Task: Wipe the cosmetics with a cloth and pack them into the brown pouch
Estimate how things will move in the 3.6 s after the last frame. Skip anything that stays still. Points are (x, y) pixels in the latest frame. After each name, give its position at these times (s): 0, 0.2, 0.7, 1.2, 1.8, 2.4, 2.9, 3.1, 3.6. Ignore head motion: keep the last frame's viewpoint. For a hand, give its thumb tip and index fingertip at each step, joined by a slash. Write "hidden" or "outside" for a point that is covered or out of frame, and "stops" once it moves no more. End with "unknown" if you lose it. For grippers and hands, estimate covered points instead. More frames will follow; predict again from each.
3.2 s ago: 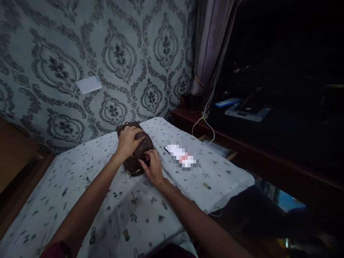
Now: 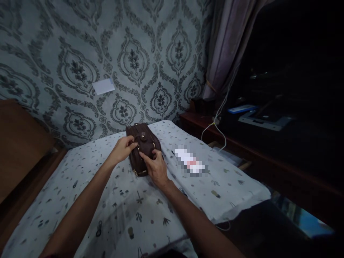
left hand: (136, 143)/(132, 146) (137, 143)/(134, 145) (152, 141)/(152, 141) (151, 140)/(151, 141) (150, 146)/(152, 145) (139, 142)/(134, 147) (139, 147)/(135, 152) (140, 147)/(136, 152) (154, 143)/(154, 144)
right hand: (146, 159)/(140, 153) (146, 160)/(141, 153) (150, 156)/(152, 155) (150, 157)/(151, 154) (149, 157)/(151, 154) (146, 158)/(151, 154) (146, 158)/(151, 154) (146, 158)/(151, 154) (152, 155)/(156, 158)

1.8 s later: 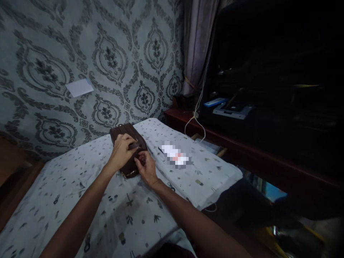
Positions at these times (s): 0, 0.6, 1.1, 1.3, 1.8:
left hand: (135, 147)/(137, 146) (123, 144)/(118, 150) (124, 149)/(120, 155) (125, 150)/(121, 155) (139, 144)/(139, 144)

